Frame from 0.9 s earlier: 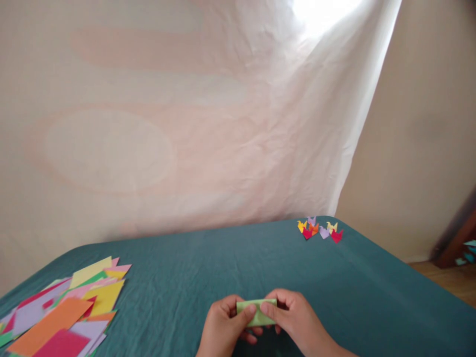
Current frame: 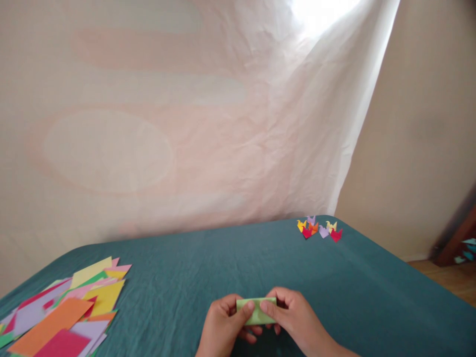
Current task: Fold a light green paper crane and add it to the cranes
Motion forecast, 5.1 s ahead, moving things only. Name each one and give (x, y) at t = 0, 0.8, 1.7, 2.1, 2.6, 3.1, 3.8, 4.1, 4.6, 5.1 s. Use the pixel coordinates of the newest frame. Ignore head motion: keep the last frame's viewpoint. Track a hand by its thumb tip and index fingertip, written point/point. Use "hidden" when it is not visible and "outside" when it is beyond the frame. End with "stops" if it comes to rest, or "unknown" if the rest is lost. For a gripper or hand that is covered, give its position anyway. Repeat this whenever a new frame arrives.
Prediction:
light green paper square: (257, 310) (257, 311) (256, 310) (255, 311) (256, 313) (255, 326) (255, 329) stops
left hand: (256, 300)/(254, 314) (256, 300)/(253, 314) (257, 301)/(251, 316) (253, 301)/(248, 312) (254, 306)/(250, 309) (241, 319)/(248, 322) (240, 325)/(254, 330) (243, 326)/(256, 336) (245, 334)/(256, 333) (247, 341)/(254, 331)
right hand: (261, 303)/(264, 315) (262, 303)/(265, 316) (261, 303)/(264, 316) (261, 298)/(262, 310) (261, 300)/(258, 305) (262, 314)/(256, 317) (265, 314)/(258, 324) (261, 330)/(255, 344) (259, 347)/(256, 349) (265, 341)/outside

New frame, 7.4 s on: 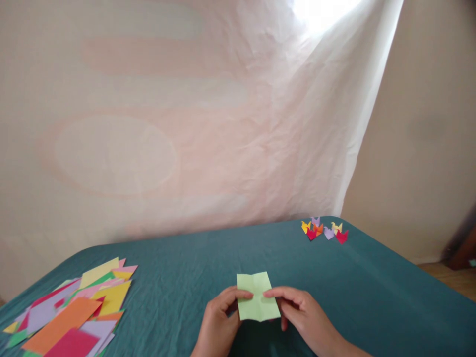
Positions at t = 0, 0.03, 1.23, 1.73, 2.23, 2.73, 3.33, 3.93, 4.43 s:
light green paper square: (257, 297) (257, 297) (255, 305) (259, 312) stops
left hand: (251, 309)/(255, 301) (250, 308)/(254, 301) (256, 305)/(251, 289) (265, 315)/(262, 304) (263, 311)/(260, 319) (263, 311)/(259, 317) (257, 304)/(255, 317) stops
right hand: (273, 300)/(263, 296) (273, 302)/(262, 297) (266, 312)/(269, 315) (265, 309)/(271, 320) (266, 309)/(271, 321) (267, 307)/(273, 321) (268, 304)/(276, 320) stops

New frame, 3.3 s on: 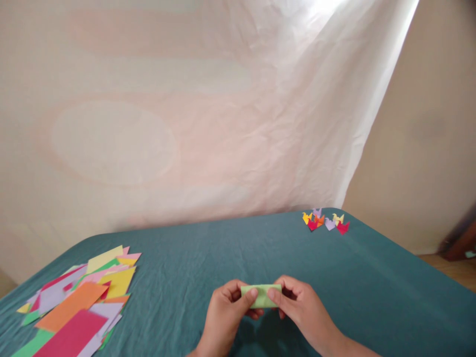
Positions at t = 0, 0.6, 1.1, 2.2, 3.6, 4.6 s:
light green paper square: (262, 296) (262, 296) (262, 296) (260, 322) (259, 311) (256, 314)
left hand: (258, 289)/(255, 301) (259, 289)/(255, 301) (259, 289)/(255, 301) (245, 317)/(252, 321) (246, 303)/(254, 301) (244, 316)/(254, 326)
right hand: (269, 290)/(276, 305) (270, 290)/(276, 305) (270, 289)/(276, 305) (271, 308)/(269, 317) (269, 298)/(260, 298) (265, 322)/(259, 331)

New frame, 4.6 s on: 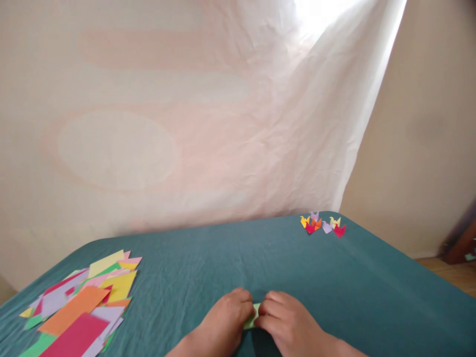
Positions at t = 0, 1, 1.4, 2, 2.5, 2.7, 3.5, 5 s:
light green paper square: (254, 315) (258, 312) (258, 314) (257, 318) (257, 302) (258, 297) (259, 296) (257, 325)
left hand: (243, 318)/(252, 328) (249, 325)/(252, 319) (250, 324)/(253, 319) (250, 325)/(254, 307) (255, 298)/(251, 304) (252, 291)/(249, 304) (253, 292)/(247, 304) (245, 316)/(252, 321)
right hand: (262, 323)/(257, 332) (256, 332)/(264, 336) (262, 321)/(262, 333) (273, 314)/(266, 309) (267, 293)/(267, 298) (269, 290)/(269, 296) (269, 287)/(270, 294) (265, 309)/(264, 320)

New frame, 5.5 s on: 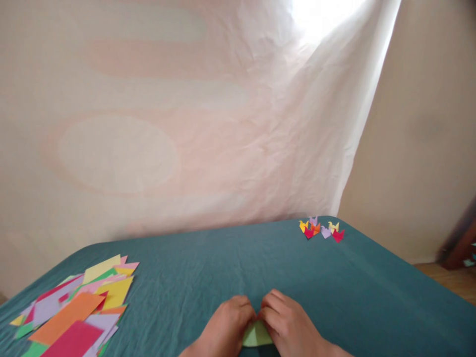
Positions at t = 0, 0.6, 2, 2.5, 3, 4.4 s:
light green paper square: (257, 333) (256, 328) (259, 331) (255, 333) (253, 332) (258, 287)
left hand: (247, 321)/(255, 332) (250, 336)/(257, 332) unknown
right hand: (264, 318)/(265, 328) (257, 345)/(262, 347) (269, 354)/(280, 350) (274, 342)/(278, 356) (273, 352)/(279, 354) (269, 309)/(270, 314)

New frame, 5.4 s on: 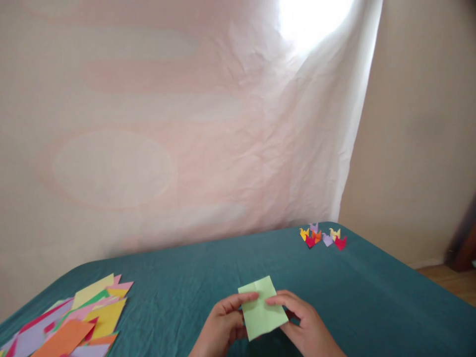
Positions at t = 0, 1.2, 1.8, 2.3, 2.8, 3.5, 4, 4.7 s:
light green paper square: (263, 307) (245, 283) (254, 291) (250, 278) (250, 285) (243, 277) (249, 273) (247, 273)
left hand: (255, 320)/(260, 297) (249, 285)/(247, 285) (243, 283)/(243, 291) (240, 276)/(236, 272) (246, 280)/(241, 266) (234, 273)/(242, 273) (253, 299)/(250, 281) (243, 280)/(241, 274)
right hand: (274, 316)/(265, 305) (249, 285)/(248, 289) (251, 284)/(253, 290) (257, 275)/(253, 275) (253, 281)/(253, 287) (254, 282)/(249, 280) (258, 274)/(255, 280) (254, 279)/(254, 284)

